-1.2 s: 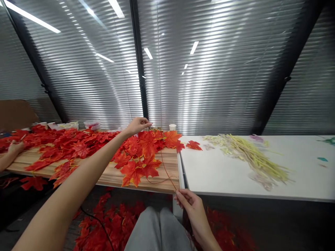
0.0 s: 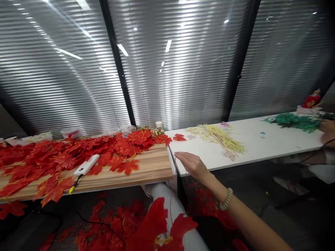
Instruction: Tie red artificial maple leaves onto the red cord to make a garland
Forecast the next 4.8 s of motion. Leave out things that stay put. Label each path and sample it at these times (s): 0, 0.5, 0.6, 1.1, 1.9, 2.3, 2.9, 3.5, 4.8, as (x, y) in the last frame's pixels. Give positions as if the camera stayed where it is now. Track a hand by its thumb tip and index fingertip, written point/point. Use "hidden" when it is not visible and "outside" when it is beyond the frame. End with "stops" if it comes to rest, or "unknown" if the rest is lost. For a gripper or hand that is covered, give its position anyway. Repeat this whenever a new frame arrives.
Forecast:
red cord garland with maple leaves: (165, 224) (157, 180) (153, 179) (147, 211) (153, 203) (158, 189) (155, 174) (158, 176) (159, 176)
red artificial maple leaf: (128, 166) (128, 166) (128, 166) (128, 166) (128, 166) (136, 180) (146, 160) stops
right hand: (182, 160)/(173, 157) (162, 154)/(159, 155) (158, 159)/(155, 159) (162, 174)/(161, 174) (152, 171)/(154, 179) (145, 154)/(148, 159) (151, 145)/(152, 149) stops

